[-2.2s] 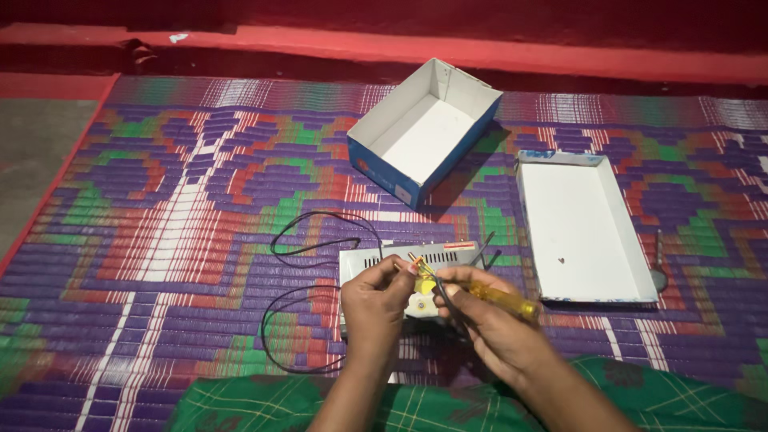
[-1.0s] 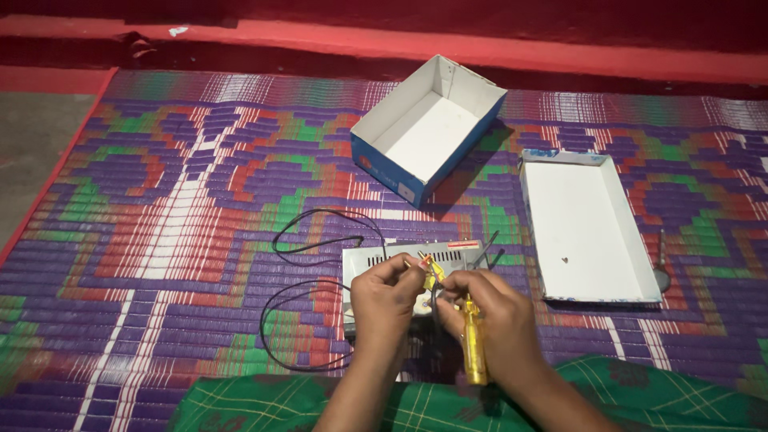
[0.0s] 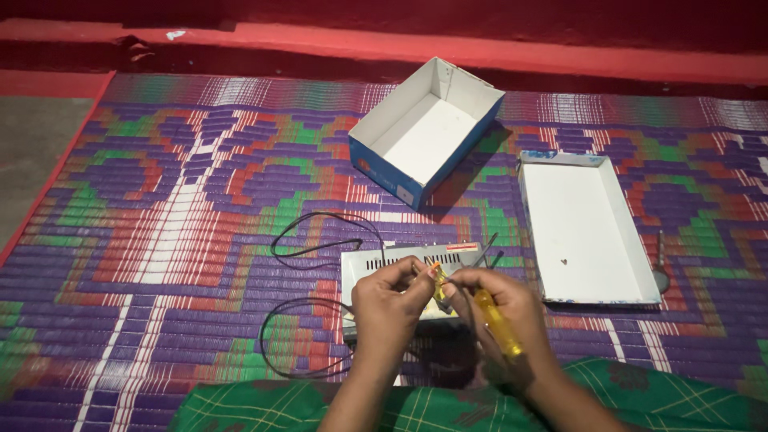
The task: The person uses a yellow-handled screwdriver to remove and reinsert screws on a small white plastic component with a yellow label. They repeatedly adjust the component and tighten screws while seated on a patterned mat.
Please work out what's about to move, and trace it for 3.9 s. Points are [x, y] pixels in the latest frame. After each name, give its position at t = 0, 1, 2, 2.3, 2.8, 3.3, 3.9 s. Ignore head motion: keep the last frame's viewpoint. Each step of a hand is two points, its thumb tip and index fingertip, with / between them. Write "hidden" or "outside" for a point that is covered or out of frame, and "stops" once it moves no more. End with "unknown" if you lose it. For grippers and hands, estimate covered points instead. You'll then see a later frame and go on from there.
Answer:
yellow-handled screwdriver: [492, 316] [480, 337] [498, 316] [518, 298] [504, 308] [515, 299] [514, 292]
yellow and orange two-pin plug body: [438, 282] [389, 251] [443, 274] [447, 277] [439, 281] [438, 280] [434, 276]
black power cord: [264, 322] [249, 317] [260, 318] [262, 319] [261, 317] [260, 320] [264, 322]
left hand: [429, 272]/[432, 275] [381, 248]/[386, 253] [437, 264]/[436, 262] [440, 266]/[439, 263] [429, 281]/[432, 272] [429, 280]/[431, 268] [423, 275]/[425, 266]
right hand: [448, 293]/[447, 287] [433, 315]/[451, 325] [460, 285]/[459, 290] [463, 286]/[458, 301] [451, 294]/[446, 311] [455, 295]/[443, 310] [454, 298]/[453, 318]

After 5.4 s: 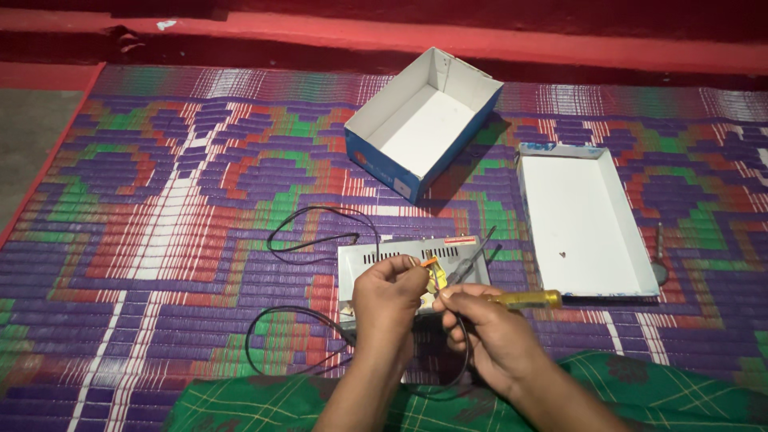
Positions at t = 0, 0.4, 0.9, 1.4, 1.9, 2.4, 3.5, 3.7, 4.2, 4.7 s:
yellow-handled screwdriver: [511, 300] [511, 302] [499, 330] [506, 334] [500, 344] [496, 345] [471, 357] [460, 358] [487, 339] [468, 350]
black power cord: [251, 326] [254, 324] [254, 319] [254, 320] [254, 319] [255, 319] [249, 314] [237, 316] stops
left hand: [423, 270]/[423, 267] [423, 273]/[423, 267] [435, 281]/[428, 269] [448, 283]/[440, 257] [444, 278]/[440, 257] [438, 268]/[442, 261] [413, 261]/[422, 258] [419, 266]/[429, 266] [417, 266]/[427, 262] [414, 265]/[425, 257]
right hand: [447, 295]/[442, 303] [451, 294]/[445, 305] [450, 298]/[440, 292] [452, 293]/[441, 282] [447, 295]/[436, 284] [443, 300]/[437, 288] [415, 325]/[427, 300] [410, 330]/[423, 299] [434, 295]/[426, 286] [423, 306]/[428, 283]

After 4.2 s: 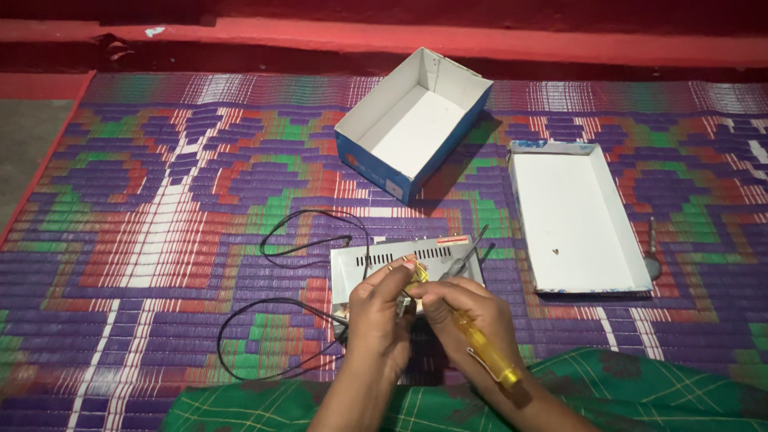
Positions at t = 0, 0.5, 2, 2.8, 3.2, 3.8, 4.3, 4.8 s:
yellow-handled screwdriver: [475, 340] [457, 351] [493, 323] [461, 355] [449, 356] [456, 376] [447, 374] [468, 366]
white plastic plug cover: hidden hidden [451, 260] [423, 286] [436, 275] [424, 290] [428, 288] [435, 289]
left hand: [405, 268]/[416, 264] [402, 267]/[413, 259] [412, 268]/[411, 251] [402, 274]/[407, 272] [417, 272]/[413, 270] [402, 275]/[394, 286] [404, 270]/[408, 254] [407, 276]/[413, 266]
right hand: [421, 298]/[414, 288] [412, 309]/[416, 285] [462, 264]/[476, 246] [415, 314]/[438, 297] [427, 301]/[450, 291] [416, 313]/[452, 318] [419, 313]/[461, 318] [430, 310]/[471, 320]

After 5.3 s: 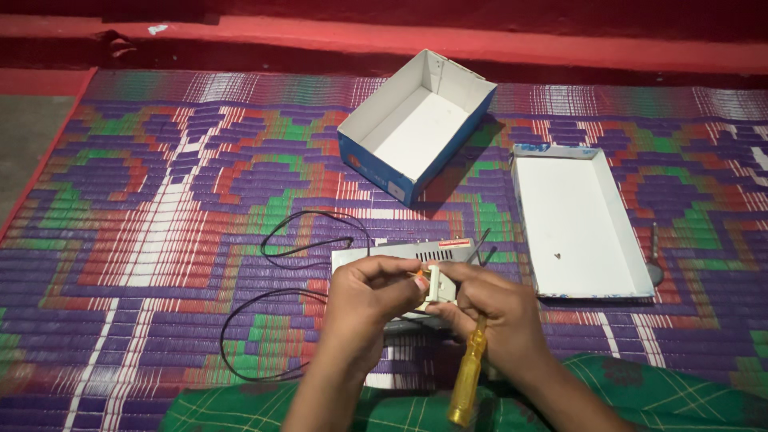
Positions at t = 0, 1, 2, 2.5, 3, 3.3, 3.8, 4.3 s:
yellow-handled screwdriver: [472, 365] [467, 374] [455, 360] [490, 348] [519, 339] [528, 353] stops
yellow and orange two-pin plug body: [421, 282] [424, 285] [433, 278] [426, 280] [440, 279] stops
left hand: [422, 284]/[422, 264] [423, 287]/[426, 272] [448, 293]/[439, 253] [438, 287]/[422, 245] [450, 291]/[437, 269] [445, 294]/[433, 274] [444, 295]/[435, 275] [442, 289]/[440, 275]
right hand: [434, 309]/[480, 316] [439, 309]/[476, 315] [447, 300]/[476, 303] [446, 294]/[488, 305] [453, 288]/[492, 299] [454, 287]/[494, 302] [458, 296]/[493, 307] [454, 290]/[493, 308]

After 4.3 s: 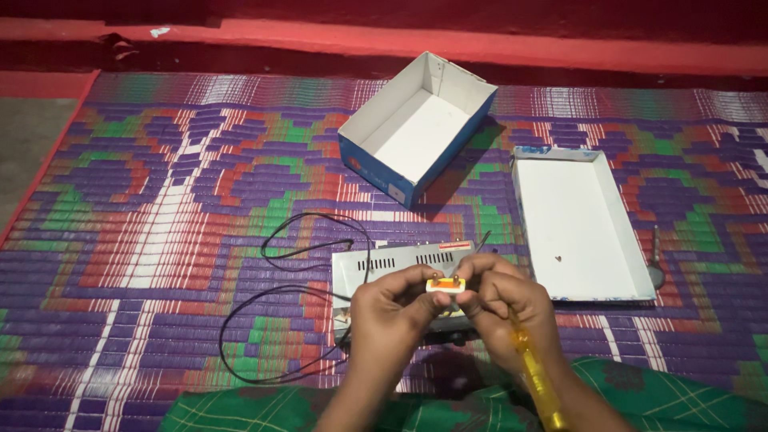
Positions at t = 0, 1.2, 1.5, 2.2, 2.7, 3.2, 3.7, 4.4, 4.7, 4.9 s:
yellow-handled screwdriver: [534, 366] [488, 374] [473, 385] [477, 389] [529, 370] [516, 324] [511, 233] [518, 220] [518, 227] [512, 242]
yellow and orange two-pin plug body: [445, 283] [441, 283] [448, 285] [439, 297] [442, 273] [420, 266] [406, 260] [419, 266] stops
white plastic plug cover: [445, 289] [443, 299] [444, 297] [444, 292] [445, 288] [425, 282] [413, 276] [423, 281] stops
black power cord: [226, 319] [231, 319] [244, 316] [245, 318] [243, 314] [237, 316] stops
left hand: [446, 295]/[444, 280] [437, 285]/[438, 266] [429, 288]/[438, 272] [429, 299]/[432, 282] [435, 297]/[440, 271] [416, 284]/[417, 263] [402, 275]/[414, 264] [415, 280]/[422, 273] stops
right hand: [458, 296]/[497, 314] [460, 301]/[500, 319] [455, 305]/[478, 316] [447, 313]/[478, 325] [455, 302]/[506, 323] [449, 302]/[496, 312] [500, 245]/[499, 278] [512, 240]/[515, 212] [510, 252]/[502, 242] [498, 266]/[502, 259]

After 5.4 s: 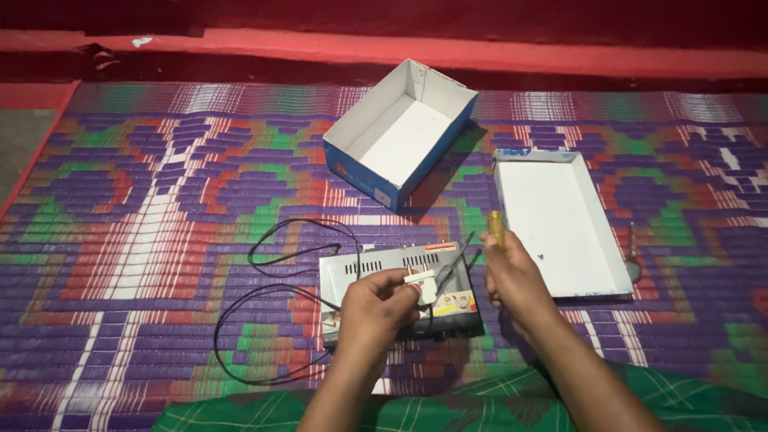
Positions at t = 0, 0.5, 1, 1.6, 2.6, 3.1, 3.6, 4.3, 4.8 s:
yellow-handled screwdriver: [497, 234] [564, 225] [550, 247] [562, 247] [541, 232] [472, 269] [476, 280] [466, 287] [477, 273]
yellow and orange two-pin plug body: [419, 274] [413, 270] [411, 272] [416, 276] [406, 264] [426, 269] [442, 277] stops
white plastic plug cover: [424, 288] [418, 285] [417, 286] [421, 289] [410, 277] [431, 282] [446, 292] stops
left hand: [415, 289]/[416, 276] [409, 284]/[408, 270] [407, 286]/[410, 275] [412, 291]/[414, 278] [403, 278]/[404, 265] [423, 285]/[420, 268] [439, 297]/[433, 273] stops
right hand: [485, 237]/[476, 238] [538, 238]/[539, 235] [540, 262]/[545, 250] [544, 257]/[548, 253] [522, 238]/[533, 243] [453, 287]/[455, 274] [461, 294]/[466, 277] [455, 301]/[457, 280] [449, 291]/[459, 283]

